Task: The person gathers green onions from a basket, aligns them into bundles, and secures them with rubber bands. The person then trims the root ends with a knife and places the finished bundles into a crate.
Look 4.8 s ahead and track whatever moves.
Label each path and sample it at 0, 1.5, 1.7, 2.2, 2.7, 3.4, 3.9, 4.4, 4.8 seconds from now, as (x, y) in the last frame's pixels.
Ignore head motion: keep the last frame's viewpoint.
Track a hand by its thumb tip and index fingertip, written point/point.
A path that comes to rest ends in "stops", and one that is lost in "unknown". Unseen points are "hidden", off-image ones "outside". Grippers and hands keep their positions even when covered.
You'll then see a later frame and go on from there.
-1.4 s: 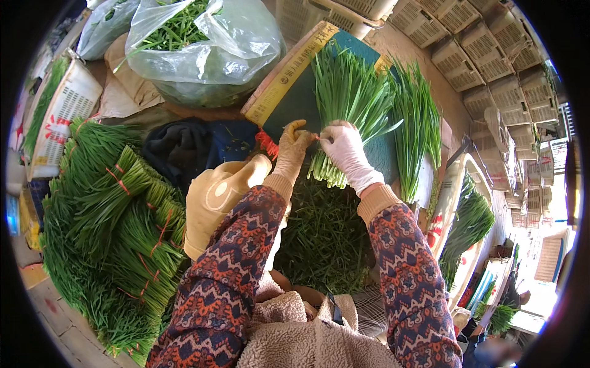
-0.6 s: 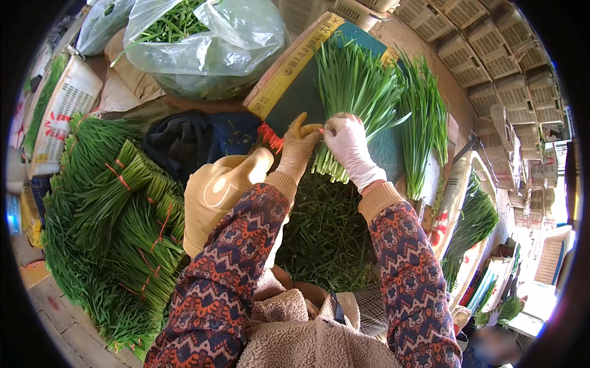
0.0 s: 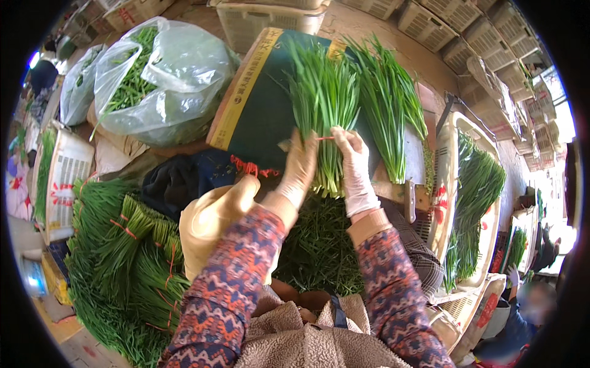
banded bundle of green onions: (324, 115) (334, 116) (337, 113) (375, 62) (364, 138) (331, 126) (329, 106) (315, 97) (327, 114)
red rubber band: (324, 138) (327, 146) (329, 144) (342, 145) hidden hidden hidden hidden hidden
left hand: (312, 132)/(291, 123) (343, 156)/(309, 138) (344, 153)/(311, 138) (354, 181)/(332, 105) (317, 202)/(309, 159) (315, 186)/(311, 161) (320, 180)/(318, 152) (325, 164)/(322, 135) (315, 162)/(312, 139)
right hand: (338, 138)/(337, 138) (352, 142)/(361, 144) (356, 140)/(365, 142) (347, 150)/(372, 112) (355, 144)/(361, 138) (358, 147)/(357, 145) (420, 129)/(411, 124) (390, 111)/(406, 86) (425, 208)/(441, 196)

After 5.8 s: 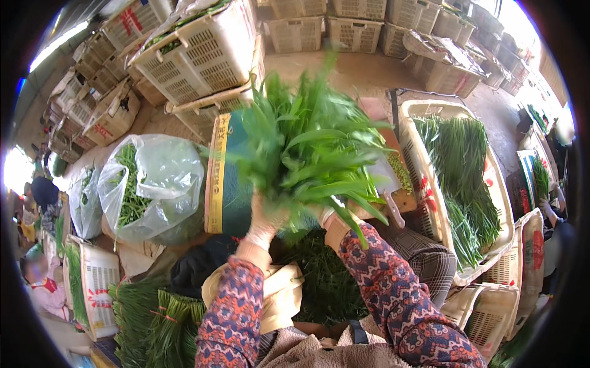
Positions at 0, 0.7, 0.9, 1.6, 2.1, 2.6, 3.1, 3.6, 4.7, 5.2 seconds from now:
banded bundle of green onions: (300, 166) (319, 169) (316, 169) (307, 178) (296, 182) (286, 210) (210, 170) (261, 201) (276, 205) (318, 187)
cleaver with wooden handle: (385, 182) (385, 182) (385, 182) (385, 182) (385, 182) (385, 182) (385, 182) (385, 182) (375, 173) (409, 194)
small loose pile of green onions: (302, 118) (302, 118) (302, 118) (302, 118) (302, 118) (302, 118) (302, 118) (319, 142) (307, 141) (307, 141)
left hand: (302, 203)/(287, 173) (286, 229)/(261, 186) (292, 220)/(263, 175) (291, 208)/(280, 182) (318, 218)/(307, 211) (298, 215)/(263, 179) (237, 183)/(210, 146) (282, 212)/(264, 172) (318, 215)/(318, 173) (355, 209)/(364, 168)
right hand: (315, 164)/(297, 170) (290, 190)/(293, 180) (282, 181)/(284, 177) (292, 210)/(296, 221) (252, 169)/(257, 168) (258, 190)/(268, 162) (360, 138)/(363, 112) (340, 195)/(347, 170) (368, 192)/(372, 163) (402, 233)/(413, 211)

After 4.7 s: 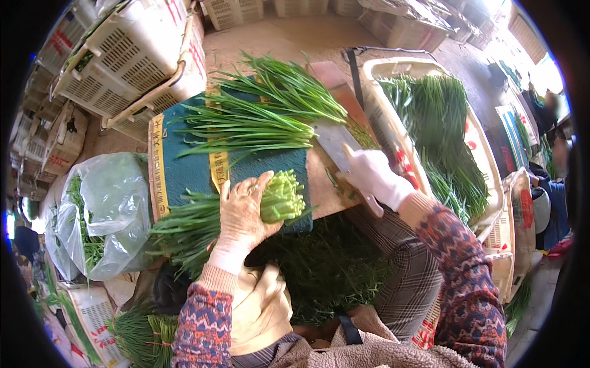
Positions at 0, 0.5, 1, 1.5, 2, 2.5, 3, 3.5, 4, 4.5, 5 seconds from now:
banded bundle of green onions: (226, 219) (274, 183) (272, 176) (271, 179) (270, 180) (264, 180) (274, 186) (277, 185) (277, 190) (271, 201) (286, 221)
cleaver with wooden handle: (343, 155) (392, 181) (385, 188) (381, 198) (374, 202) (366, 191) (372, 151) (367, 149) (362, 156) stops
left hand: (279, 219)/(269, 171) (324, 200)/(329, 149) (331, 196)/(326, 161) (333, 194)/(329, 162) (333, 194)/(328, 162) (324, 182)/(322, 166) (316, 213)/(310, 151) (322, 195)/(317, 164) (331, 180)/(328, 160) (332, 195)/(337, 177) (362, 264)/(366, 250)
right hand: (337, 177)/(338, 141) (385, 226)/(396, 197) (380, 242)/(387, 225) (374, 252)/(383, 238) (374, 252)/(382, 239) (368, 230)/(374, 223) (374, 188)/(378, 177) (371, 162)/(374, 163) (367, 176)/(370, 175) (421, 239)/(424, 237) (327, 249)/(334, 231)

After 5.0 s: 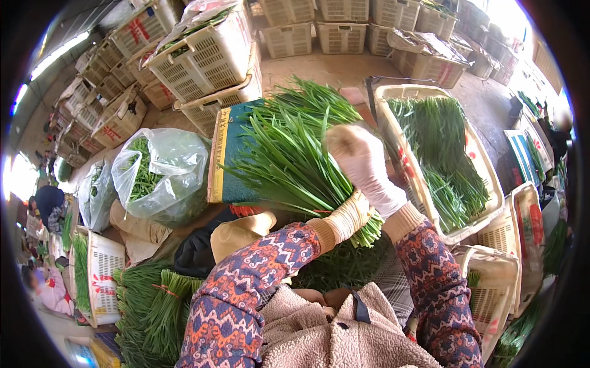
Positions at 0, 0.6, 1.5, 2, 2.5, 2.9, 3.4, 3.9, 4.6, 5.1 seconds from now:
banded bundle of green onions: (309, 175) (321, 201) (343, 181) (320, 177) (467, 170) (535, 245) (532, 298) (503, 282) (503, 278) (498, 278)
red rubber band: hidden (340, 227) hidden hidden (500, 189) (547, 272) (495, 310) (472, 292) (463, 289) (463, 289)
cream plastic crate: (479, 290) (479, 290) (479, 290) (479, 290) (479, 290) (479, 290) (474, 313) (480, 296) (486, 292) (490, 287)
left hand: (362, 217)/(366, 208) (355, 244)/(361, 234) (353, 227)/(363, 216) (351, 184)/(358, 160) (496, 200)/(503, 166) (541, 270)/(552, 251) (467, 253)/(488, 234) (467, 254)/(481, 242) stops
right hand: (325, 142)/(329, 138) (349, 215)/(365, 201) (293, 212)/(293, 204) (433, 225)/(428, 214) (492, 243)/(522, 211) (536, 283)/(558, 262) (490, 314)/(506, 302) (467, 291)/(483, 287) (470, 292)/(476, 292) (474, 282)/(475, 287)

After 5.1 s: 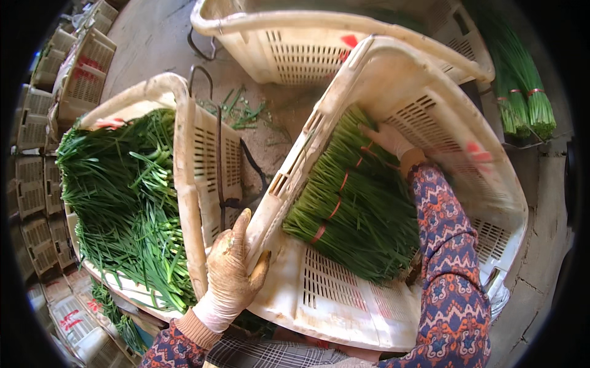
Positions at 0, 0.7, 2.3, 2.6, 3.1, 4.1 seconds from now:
banded bundle of green onions: (378, 156) (326, 200) hidden hidden hidden hidden
cream plastic crate: (383, 198) (329, 262) outside stops
untied bunch of green onions: hidden hidden (158, 237) (130, 258) (159, 254) (165, 271)
left hand: (262, 254)/(245, 211) (278, 248)/(261, 204) (218, 354)/(209, 350) (216, 357)/(207, 352) (218, 352)/(210, 347) (218, 355)/(225, 333)
right hand: (362, 128)/(375, 116) (363, 143)/(369, 121) (211, 262)/(172, 239) (152, 275)/(119, 231) (214, 278)/(158, 231) (215, 308)/(201, 256)

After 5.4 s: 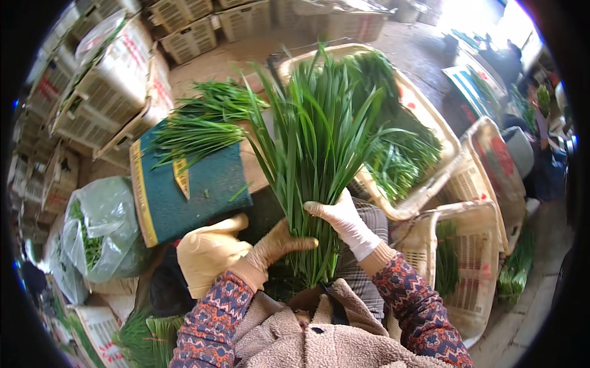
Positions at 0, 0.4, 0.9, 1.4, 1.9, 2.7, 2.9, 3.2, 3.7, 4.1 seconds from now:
untied bunch of green onions: (315, 166) (240, 89) (183, 131) (167, 238) (163, 268) (169, 281) (171, 283) (172, 285) (167, 298) (172, 291)
left hand: (318, 242)/(312, 206) (243, 150)/(234, 122) (209, 145)/(215, 123) (129, 232)/(119, 212) (105, 273)/(98, 258) (99, 283)/(92, 264) (99, 283)/(92, 264) (107, 288)/(98, 267) (104, 304)/(89, 285) (101, 295)/(90, 275)
right hand: (308, 204)/(309, 178) (223, 150)/(226, 118) (195, 175)/(203, 105) (263, 245)/(252, 218) (269, 242)/(271, 242) (265, 272)/(257, 243) (220, 269)/(209, 252) (248, 237)/(245, 242) (217, 268)/(221, 238) (275, 263)/(279, 259)

